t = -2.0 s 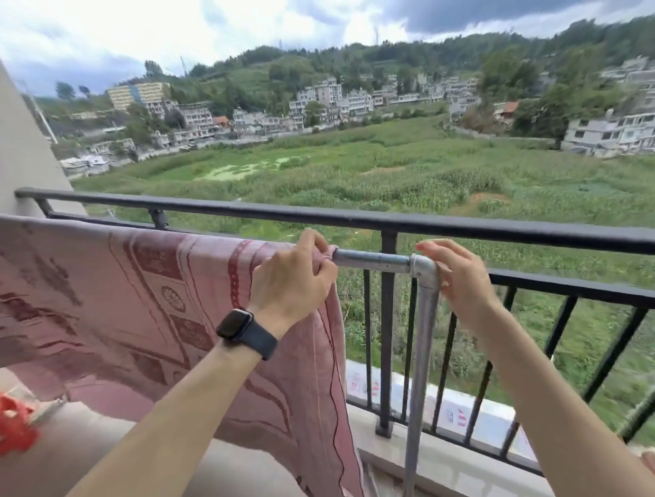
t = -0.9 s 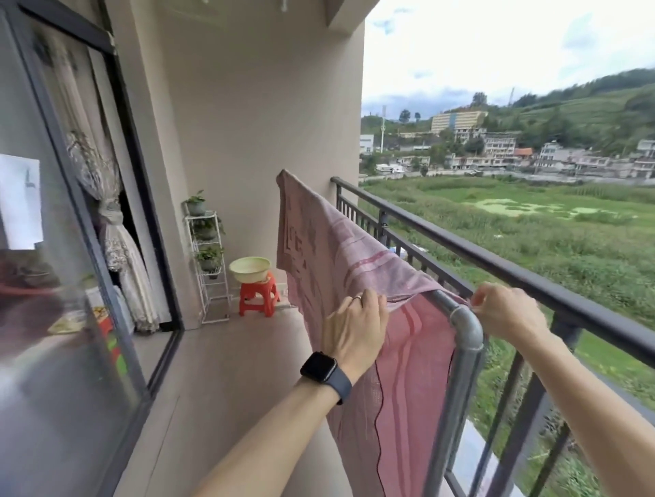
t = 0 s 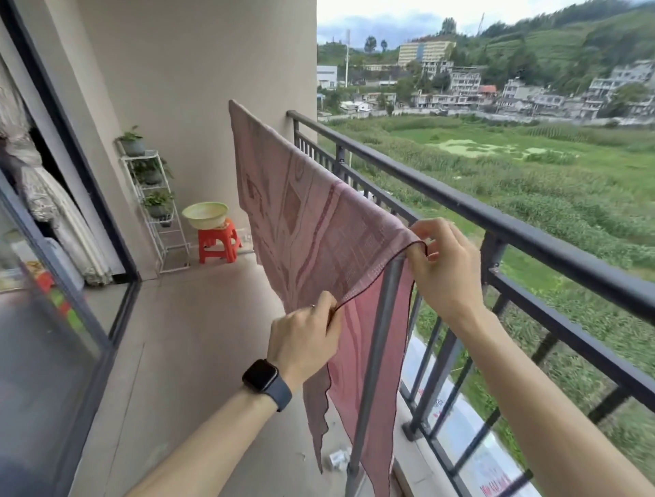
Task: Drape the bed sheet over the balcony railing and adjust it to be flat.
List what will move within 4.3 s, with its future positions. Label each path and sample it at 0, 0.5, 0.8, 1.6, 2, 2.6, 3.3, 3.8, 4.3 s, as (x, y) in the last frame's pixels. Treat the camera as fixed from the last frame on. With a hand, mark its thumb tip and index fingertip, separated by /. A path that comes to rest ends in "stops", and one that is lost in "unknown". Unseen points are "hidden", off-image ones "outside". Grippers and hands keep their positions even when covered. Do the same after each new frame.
pink patterned bed sheet: (302, 231) (247, 232) (220, 220) (140, 200) (198, 193) (471, 149) stops
left hand: (339, 313)/(330, 313) (300, 312)/(291, 314) (303, 307)/(291, 298) (197, 278)/(201, 236) (145, 336)/(168, 316) (111, 232)/(126, 221) (237, 115)/(242, 108) (354, 79)/(358, 73) (422, 92)/(421, 83)
right hand: (414, 239)/(412, 234) (362, 259)/(367, 274) (326, 253)/(322, 257) (226, 267)/(223, 266) (173, 357)/(192, 352) (133, 237)/(139, 234) (264, 108)/(264, 109) (387, 71)/(389, 66) (459, 82)/(471, 72)

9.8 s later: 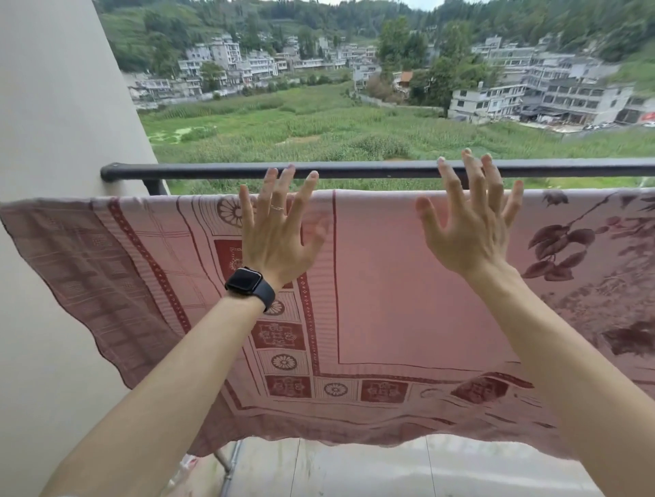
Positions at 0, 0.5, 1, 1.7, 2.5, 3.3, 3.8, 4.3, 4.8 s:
pink patterned bed sheet: (399, 318) (399, 318) (399, 318) (286, 200) (330, 187) (412, 197) (471, 176) (528, 176) (528, 166)
left hand: (324, 220)/(310, 179) (326, 214)/(313, 170) (150, 164)/(147, 139) (119, 97)/(134, 111) (160, 79)/(170, 101) (300, 83)/(294, 107) (405, 72)/(391, 85) (477, 61)/(458, 74) (523, 28)/(496, 48)
right hand: (422, 197)/(441, 166) (405, 199)/(435, 166) (233, 161)/(247, 121) (211, 106)/(233, 99) (299, 100)/(316, 109) (462, 79)/(463, 94) (477, 80)/(480, 72) (591, 58)/(586, 60) (631, 21)/(627, 37)

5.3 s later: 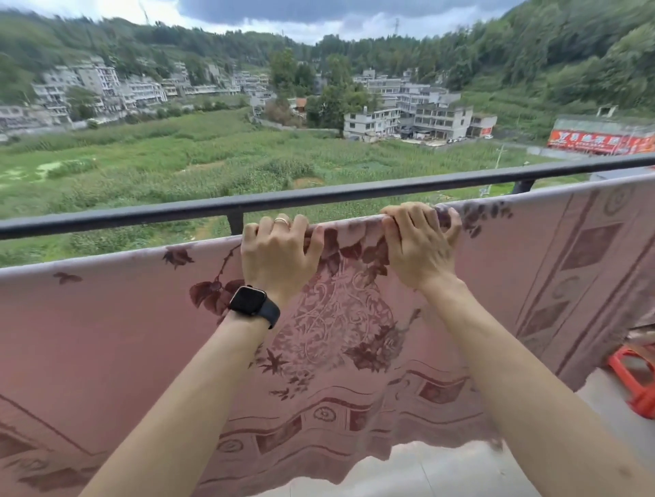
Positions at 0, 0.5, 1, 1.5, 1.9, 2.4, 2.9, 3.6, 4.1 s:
pink patterned bed sheet: (333, 333) (270, 349) (208, 429) (209, 467) (164, 490) outside (138, 449) (26, 484) outside
left hand: (314, 228)/(295, 240) (210, 235)/(200, 253) (288, 253)/(271, 265) (146, 284)/(140, 305) (232, 290)/(213, 295) (222, 308)/(204, 311) (119, 293)/(115, 322) (54, 300)/(57, 314) (199, 290)/(189, 281)
right hand: (388, 220)/(384, 218) (431, 205)/(429, 216) (387, 237)/(393, 241) (413, 240)/(412, 249) (361, 255)/(363, 262) (296, 285)/(298, 292) (360, 254)/(364, 266) (235, 282)/(241, 266) (254, 302)/(220, 297)

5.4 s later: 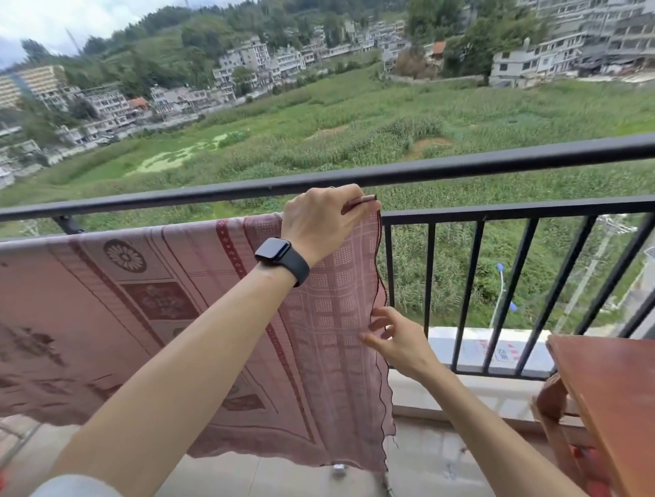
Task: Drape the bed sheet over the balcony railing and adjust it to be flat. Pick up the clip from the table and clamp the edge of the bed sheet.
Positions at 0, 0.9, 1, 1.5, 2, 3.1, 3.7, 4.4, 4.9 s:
pink patterned bed sheet: (184, 328) (38, 406) (27, 415) outside outside stops
left hand: (378, 201)/(356, 208) (215, 283)/(214, 268) (179, 299)/(181, 277) (134, 278)/(140, 269) (251, 452)/(273, 424) outside outside unknown
right hand: (359, 334)/(368, 318) (207, 317)/(222, 309) (211, 317)/(211, 316) (157, 285)/(170, 269) outside unknown

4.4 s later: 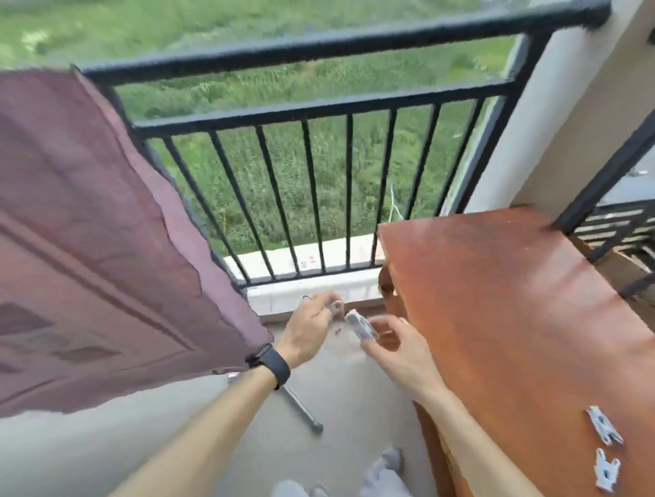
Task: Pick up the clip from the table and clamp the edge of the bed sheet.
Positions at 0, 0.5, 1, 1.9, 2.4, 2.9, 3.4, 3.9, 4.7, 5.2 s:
pink patterned bed sheet: (92, 266) (92, 266) (92, 266) outside outside outside outside (83, 225) outside (36, 251)
white plastic clip: (361, 326) (306, 169) outside outside outside outside outside hidden hidden hidden
white plastic clip: (332, 306) (254, 123) outside outside (286, 115) (337, 177) (342, 203) (348, 213) (306, 254) (329, 276)
left hand: (329, 309)/(343, 311) (294, 130)/(286, 132) outside outside (279, 125)/(274, 132) (339, 191)/(331, 197) (278, 196)/(296, 177) (296, 176)/(296, 176) (296, 186)/(302, 192) (302, 224)/(302, 235)
right hand: (364, 343)/(365, 328) (308, 156)/(301, 131) outside outside (301, 131)/(286, 115) (344, 193)/(336, 184) (347, 222)/(345, 216) (347, 228)/(348, 229) (303, 270)/(302, 267) (323, 286)/(324, 286)

